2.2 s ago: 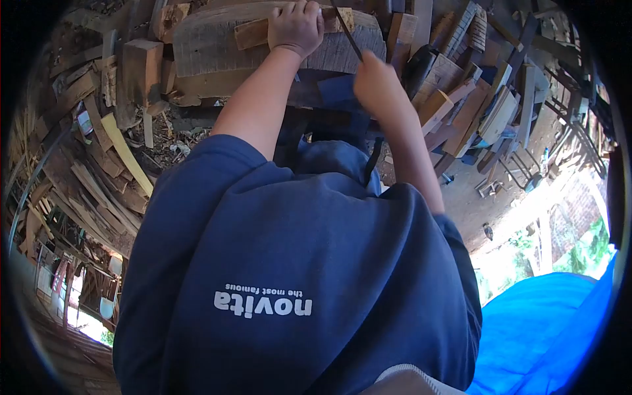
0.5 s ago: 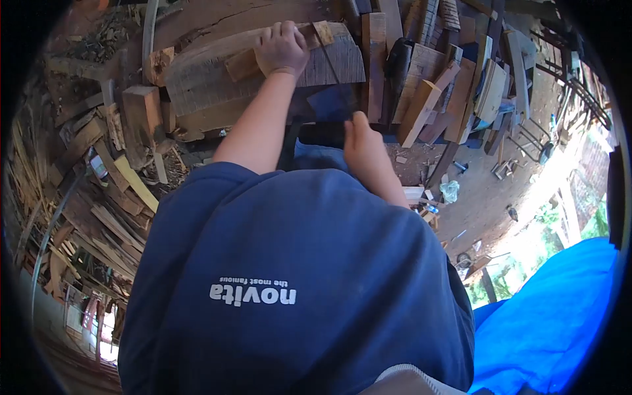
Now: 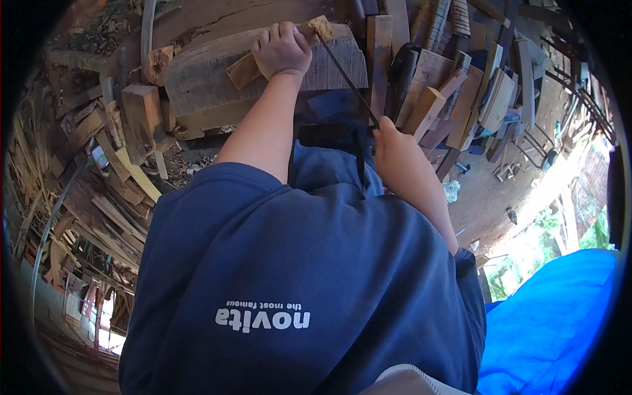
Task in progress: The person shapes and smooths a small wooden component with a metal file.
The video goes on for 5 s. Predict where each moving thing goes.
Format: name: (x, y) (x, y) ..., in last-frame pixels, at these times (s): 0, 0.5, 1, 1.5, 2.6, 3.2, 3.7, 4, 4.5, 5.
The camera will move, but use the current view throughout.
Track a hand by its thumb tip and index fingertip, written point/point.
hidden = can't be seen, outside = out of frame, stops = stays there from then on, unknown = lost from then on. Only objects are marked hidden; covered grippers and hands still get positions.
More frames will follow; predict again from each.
metal file with wooden handle: (359, 96) (356, 79) (346, 60) (361, 78) (346, 64) (331, 49) (338, 57) (351, 67) stops
right hand: (380, 131)/(385, 133) (374, 113)/(377, 115) (360, 80)/(363, 85) (386, 112)/(390, 111) (362, 90)/(362, 88) (341, 66)/(344, 66) (352, 80)/(353, 80) (366, 94)/(370, 98) stops

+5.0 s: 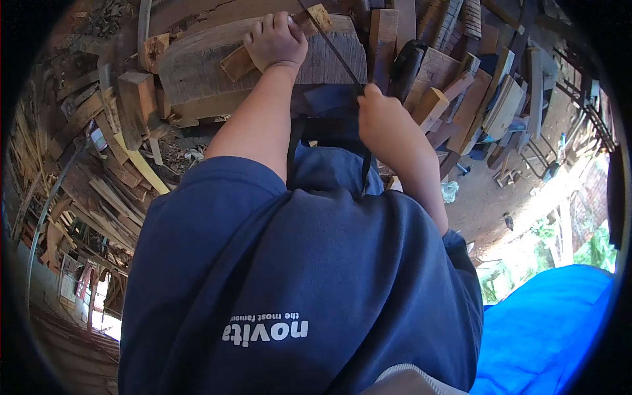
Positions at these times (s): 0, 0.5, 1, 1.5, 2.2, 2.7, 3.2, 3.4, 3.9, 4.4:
metal file with wooden handle: (347, 67) (352, 71) (350, 70) (348, 63) (326, 38) (326, 52) (333, 48) (349, 73) (352, 83) (349, 81)
right hand: (360, 98)/(366, 101) (366, 103)/(373, 108) (367, 104)/(375, 113) (359, 96)/(372, 101) (345, 70)/(360, 79) (333, 81)/(348, 85) (346, 72)/(353, 75) (361, 109)/(365, 108) (362, 117)/(365, 115) (357, 109)/(361, 107)

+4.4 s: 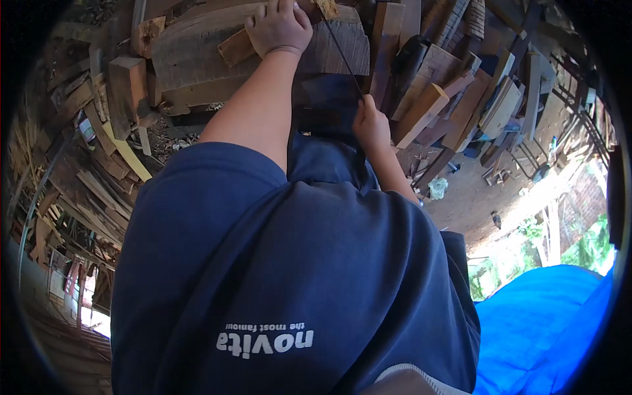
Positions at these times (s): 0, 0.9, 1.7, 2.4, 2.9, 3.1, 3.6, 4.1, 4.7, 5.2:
metal file with wooden handle: (351, 72) (354, 75) (386, 65) (349, 15) (346, 23) (338, 18) (374, 47) (388, 62) (392, 41) (365, 28)
right hand: (357, 101)/(361, 99) (365, 110)/(366, 108) (414, 141)/(409, 103) (409, 39)/(372, 49) (396, 57)/(371, 72) (368, 48)/(357, 62) (413, 121)/(390, 125) (417, 158)/(392, 136) (424, 104)/(389, 102) (373, 67)/(365, 76)

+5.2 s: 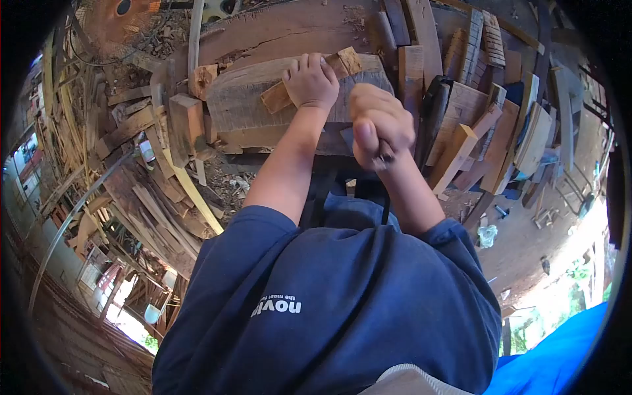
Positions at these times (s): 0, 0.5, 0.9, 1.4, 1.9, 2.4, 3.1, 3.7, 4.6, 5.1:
metal file with wooden handle: (351, 84) (370, 97) (376, 107) (362, 94) (358, 92) (371, 125) (370, 130) (348, 95) (344, 99) (423, 198)
right hand: (355, 119)/(361, 127) (380, 148)/(374, 152) (370, 163)/(374, 163) (361, 128)/(364, 132) (352, 133)/(360, 140) (370, 187)/(372, 185) (375, 180)/(374, 178) (354, 126)/(359, 134) (362, 129)/(363, 136) (476, 282)/(449, 253)

